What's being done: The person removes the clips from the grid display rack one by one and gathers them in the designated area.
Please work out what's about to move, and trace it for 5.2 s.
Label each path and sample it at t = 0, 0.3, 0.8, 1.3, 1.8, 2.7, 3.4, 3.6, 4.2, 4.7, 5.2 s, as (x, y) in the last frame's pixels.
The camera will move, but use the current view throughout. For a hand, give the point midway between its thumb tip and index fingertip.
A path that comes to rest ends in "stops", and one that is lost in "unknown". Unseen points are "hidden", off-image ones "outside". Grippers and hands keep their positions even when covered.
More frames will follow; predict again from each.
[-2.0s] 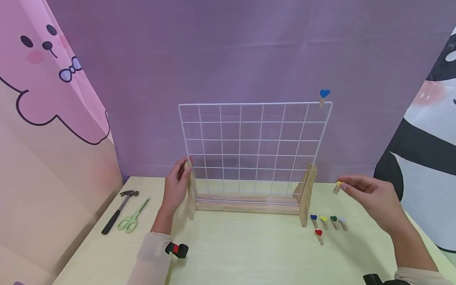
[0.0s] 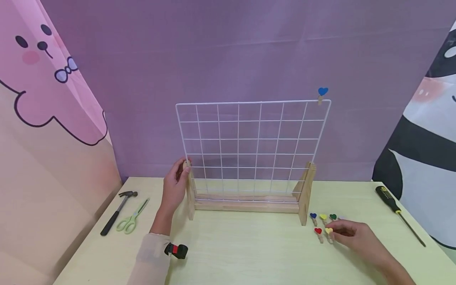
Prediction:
bright blue heart clip: (322, 95) (322, 95) (322, 95) (322, 95) (322, 95) (322, 95) (322, 96) (322, 96) (321, 96) (335, 83) (345, 90)
right hand: (332, 228) (331, 228) (332, 229) (334, 226) (354, 186) (359, 96) (332, 93) (327, 95) (327, 93) (340, 81) (351, 89)

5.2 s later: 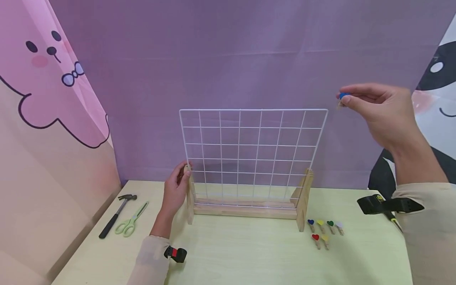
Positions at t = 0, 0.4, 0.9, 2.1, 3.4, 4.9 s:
bright blue heart clip: (341, 100) (350, 115) (353, 140) (346, 207) (339, 238) (336, 242)
right hand: (347, 99) (353, 114) (356, 137) (351, 201) (340, 231) (338, 233)

